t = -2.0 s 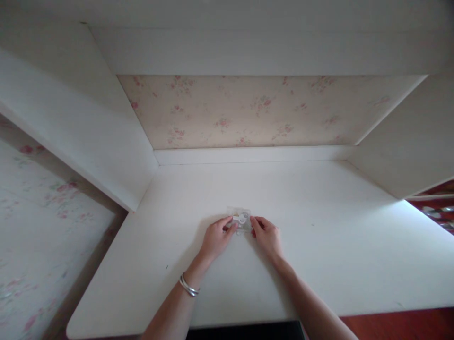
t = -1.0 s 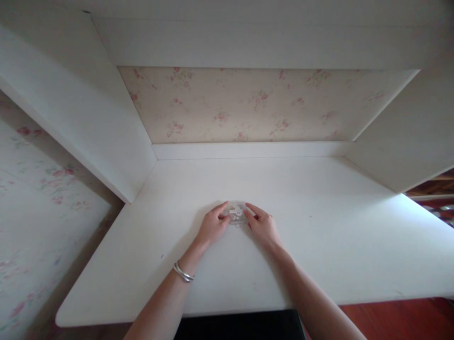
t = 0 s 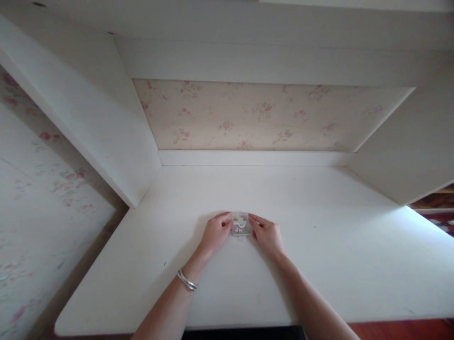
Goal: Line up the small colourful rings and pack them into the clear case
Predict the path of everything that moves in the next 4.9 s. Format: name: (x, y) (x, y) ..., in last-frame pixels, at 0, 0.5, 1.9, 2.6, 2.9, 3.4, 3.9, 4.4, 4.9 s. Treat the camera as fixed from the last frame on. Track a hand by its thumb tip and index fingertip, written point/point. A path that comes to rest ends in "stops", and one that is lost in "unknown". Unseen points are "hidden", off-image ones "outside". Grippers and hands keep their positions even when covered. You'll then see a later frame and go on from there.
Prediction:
left hand: (233, 220)/(235, 212) (233, 220)/(236, 212) (233, 220)/(236, 213) (233, 220)/(236, 213) (232, 220)/(236, 213) (233, 220)/(237, 214) (239, 228)/(238, 214) (239, 235)/(238, 214) (239, 236)/(236, 214)
right hand: (251, 217)/(248, 216) (251, 218)/(247, 213) (250, 218)/(245, 213) (250, 218)/(245, 213) (250, 218)/(245, 214) (250, 219)/(245, 214) (249, 226)/(245, 214) (253, 233)/(244, 215) (251, 232)/(244, 215)

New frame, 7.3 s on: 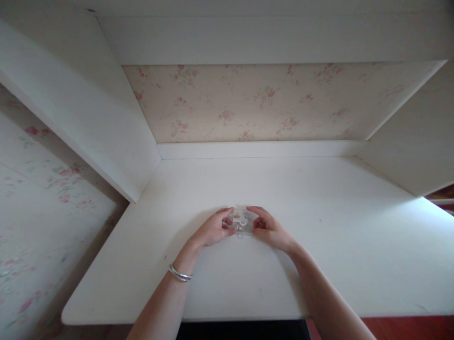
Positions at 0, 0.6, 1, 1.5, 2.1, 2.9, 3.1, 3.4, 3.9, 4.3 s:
clear plastic case: (240, 221) (240, 219) (240, 214) (240, 213) (243, 213) (245, 230) (244, 226) (241, 216) (244, 208) (245, 208)
clear case lid with white print: (241, 219) (241, 218) (240, 212) (240, 212) (243, 211) (245, 230) (244, 225) (241, 215) (244, 207) (245, 207)
bunch of small colourful rings: (240, 219) (240, 217) (240, 210) (240, 209) (243, 209) (244, 227) (243, 223) (240, 213) (243, 205) (244, 205)
right hand: (256, 231)/(247, 212) (251, 222)/(250, 209) (252, 221)/(250, 204) (252, 220)/(250, 204) (252, 223)/(248, 204) (252, 216)/(244, 213) (253, 215)/(245, 209) (252, 216)/(245, 205) (254, 216)/(250, 201) (254, 216)/(251, 202)

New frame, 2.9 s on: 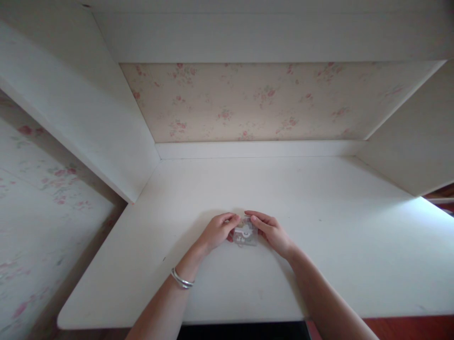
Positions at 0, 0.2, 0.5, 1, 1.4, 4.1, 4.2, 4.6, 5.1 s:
clear plastic case: (245, 232) (245, 227) (241, 218) (245, 210) (245, 210) (319, 193) stops
clear case lid with white print: (245, 231) (245, 227) (241, 216) (245, 208) (245, 208) (319, 192) stops
bunch of small colourful rings: (245, 229) (244, 225) (240, 214) (244, 206) (245, 206) (319, 194) stops
left hand: (241, 216)/(243, 225) (238, 212)/(240, 221) (230, 206)/(237, 214) (240, 215)/(245, 223) (242, 218)/(244, 228) (237, 211)/(243, 221) (236, 211)/(243, 221) (232, 207)/(233, 220) (234, 209)/(235, 222)
right hand: (252, 217)/(244, 213) (253, 216)/(245, 210) (252, 217)/(245, 205) (254, 217)/(250, 201) (255, 217)/(251, 202) unknown

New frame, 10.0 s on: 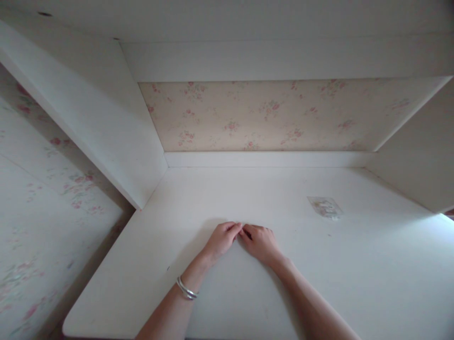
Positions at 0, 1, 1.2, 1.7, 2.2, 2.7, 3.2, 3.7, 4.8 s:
clear plastic case: (326, 208) (326, 208) (326, 208) (326, 208) (326, 208) (326, 208) (326, 208) (326, 208) (307, 208)
clear case lid with white print: (326, 206) (326, 206) (326, 206) (326, 206) (326, 206) (326, 206) (326, 206) (326, 206) (307, 206)
right hand: (241, 230)/(243, 237) (241, 230)/(244, 238) (241, 230)/(244, 237) (241, 230)/(244, 237) (241, 230)/(244, 237) (241, 230)/(243, 238) (241, 230)/(244, 237) (247, 224)/(248, 234) (303, 204)/(309, 199)

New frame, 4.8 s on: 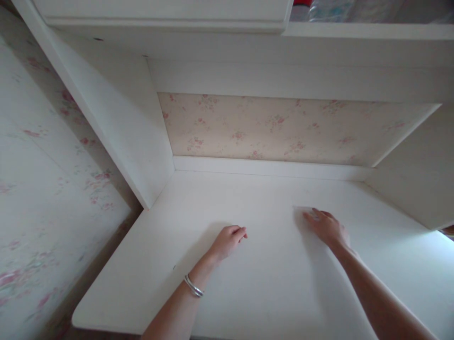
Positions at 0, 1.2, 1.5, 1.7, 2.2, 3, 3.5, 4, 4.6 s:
clear plastic case: (309, 216) (252, 226) (250, 226) (252, 224) (223, 191) (240, 204) (256, 216) (253, 227) (256, 228)
clear case lid with white print: (309, 214) (255, 225) (260, 227) (272, 219) (276, 217) (279, 216) (261, 218) (254, 225) (257, 227)
bunch of small colourful rings: hidden (247, 224) (242, 228) (243, 228) (214, 191) stops
left hand: (246, 228)/(247, 239) (249, 228)/(251, 222) (244, 224)/(248, 222) (240, 221)/(244, 221) (215, 185)/(214, 188) (219, 197)/(224, 191) (251, 222)/(252, 213) (242, 218)/(241, 211) (240, 217)/(243, 216)
right hand: (305, 213)/(310, 209) (254, 226)/(245, 223) (260, 221)/(249, 219) (271, 216)/(260, 212) (268, 213)/(258, 213) (271, 212)/(261, 210) (248, 228)/(250, 212) (253, 224)/(251, 214) (254, 226)/(249, 217)

